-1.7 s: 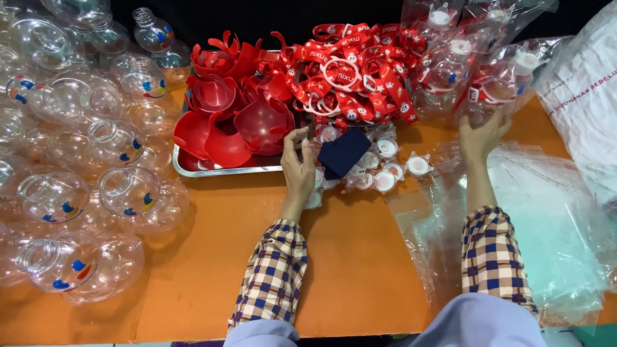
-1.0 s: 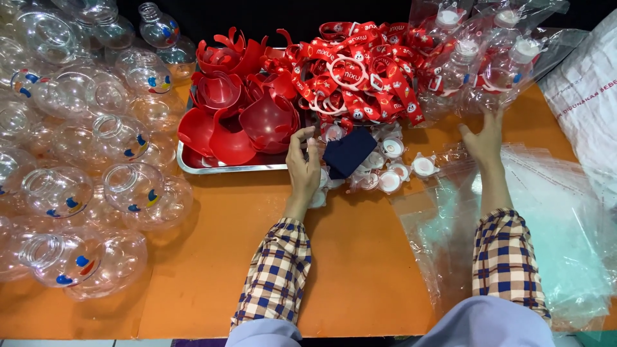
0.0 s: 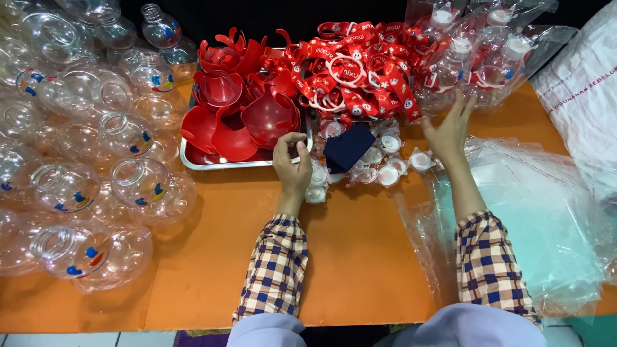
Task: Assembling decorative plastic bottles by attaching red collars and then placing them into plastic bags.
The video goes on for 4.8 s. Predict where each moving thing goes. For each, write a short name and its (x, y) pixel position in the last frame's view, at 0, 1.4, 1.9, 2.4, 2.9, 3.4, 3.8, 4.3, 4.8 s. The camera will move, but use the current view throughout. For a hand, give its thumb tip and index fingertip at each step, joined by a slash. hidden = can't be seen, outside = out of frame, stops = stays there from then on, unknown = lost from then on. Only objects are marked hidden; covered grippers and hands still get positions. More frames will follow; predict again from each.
clear snowman-shaped plastic bottle: (151, 190) (151, 190) (157, 194) (165, 183) (170, 188) (211, 183) (223, 179) (240, 176) (244, 173)
left hand: (301, 143)/(303, 137) (211, 165)/(178, 161) (202, 170)/(172, 167) (209, 164)/(163, 169) (216, 169)/(170, 172) (244, 172)/(203, 170) (252, 173)/(212, 167) (264, 179)/(223, 165) (265, 179)/(225, 163)
right hand: (423, 120)/(457, 90) (347, 176)/(359, 162) (346, 180)/(360, 167) (345, 180)/(360, 167) (345, 181)/(359, 168) (346, 180)/(360, 168) (333, 178)/(347, 160) (325, 167)/(333, 146) (351, 164)/(348, 152)

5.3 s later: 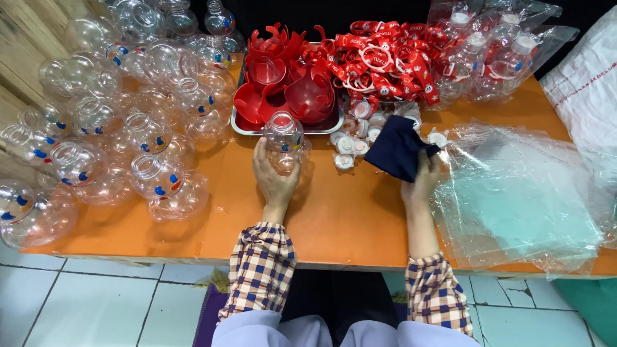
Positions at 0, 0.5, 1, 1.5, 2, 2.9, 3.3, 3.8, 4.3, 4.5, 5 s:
clear snowman-shaped plastic bottle: (284, 144) (294, 143) stops
navy blue cloth: (398, 148) (382, 165) (361, 190) (351, 192) stops
left hand: (297, 158)/(264, 138) (304, 160)/(266, 137) (332, 192)/(337, 183) (344, 191)/(338, 182) (338, 199)/(334, 180) (336, 184)/(339, 187) (349, 196)/(345, 185) (340, 189)/(337, 178) (335, 190)/(337, 179) (329, 192)/(340, 183) (327, 192)/(337, 195)
right hand: (421, 146)/(424, 143) (409, 160)/(401, 155) (379, 176)/(372, 167) (364, 180)/(359, 169) (358, 185)/(358, 172) (356, 197)/(353, 180) (353, 194)/(355, 180) (360, 197)/(352, 185) (364, 192)/(357, 179) (368, 189)/(361, 182) (365, 185)/(369, 189)

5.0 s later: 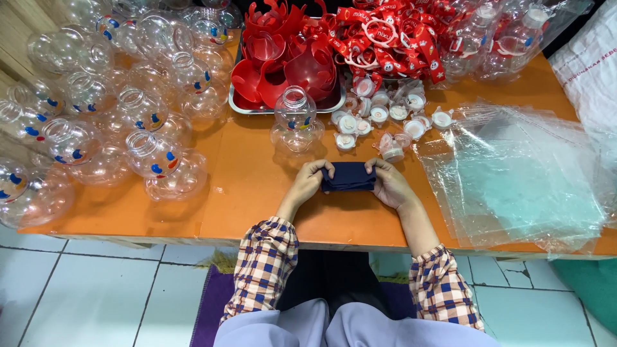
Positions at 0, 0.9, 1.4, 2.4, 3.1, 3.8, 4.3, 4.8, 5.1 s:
left hand: (326, 173)/(336, 176) (331, 163)/(337, 150) (337, 179)/(337, 167) (333, 171)/(337, 168) (339, 182)/(340, 172) (338, 183)/(340, 171) (335, 178)/(340, 173) (337, 176)/(337, 167) (337, 170)/(335, 158)
right hand: (365, 166)/(369, 170) (367, 164)/(369, 151) (360, 164)/(357, 147) (363, 171)/(349, 167) (352, 180)/(352, 149) (350, 178)/(348, 164) (356, 179)/(350, 180) (366, 168)/(355, 154) (348, 179)/(348, 166)

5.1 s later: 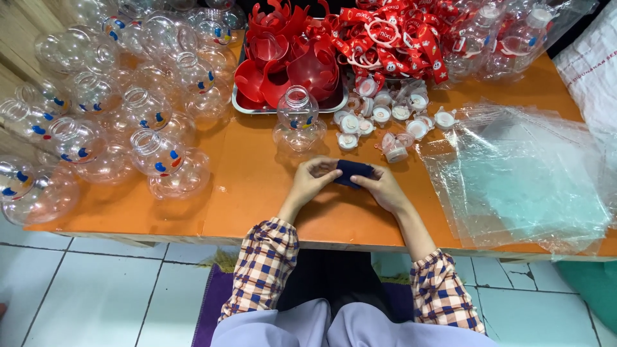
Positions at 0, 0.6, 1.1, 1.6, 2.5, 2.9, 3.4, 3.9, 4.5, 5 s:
clear snowman-shaped plastic bottle: (299, 121) (301, 125) (333, 149) (331, 150) (332, 148) (331, 148) (333, 147) (330, 144) (330, 144) (320, 138)
navy blue cloth: (354, 173) (374, 162) (346, 182) (358, 170) (348, 170) (360, 162) (362, 163) (354, 163) (350, 170) (349, 167)
left hand: (339, 170)/(337, 159) (319, 156)/(282, 125) (339, 186)/(317, 140) (335, 184)/(316, 141) (336, 181)/(314, 139) (336, 181)/(315, 138) (336, 180)/(314, 140) (334, 178)/(313, 138) (333, 176)/(313, 138) (329, 166)/(301, 133)
right hand: (351, 179)/(350, 167) (372, 166)/(371, 153) (350, 191)/(338, 174) (365, 176)/(355, 158) (336, 193)/(342, 159) (339, 189)/(360, 149) (343, 186)/(363, 148) (339, 187)/(351, 150) (338, 199)/(342, 163) (336, 197)/(354, 152)

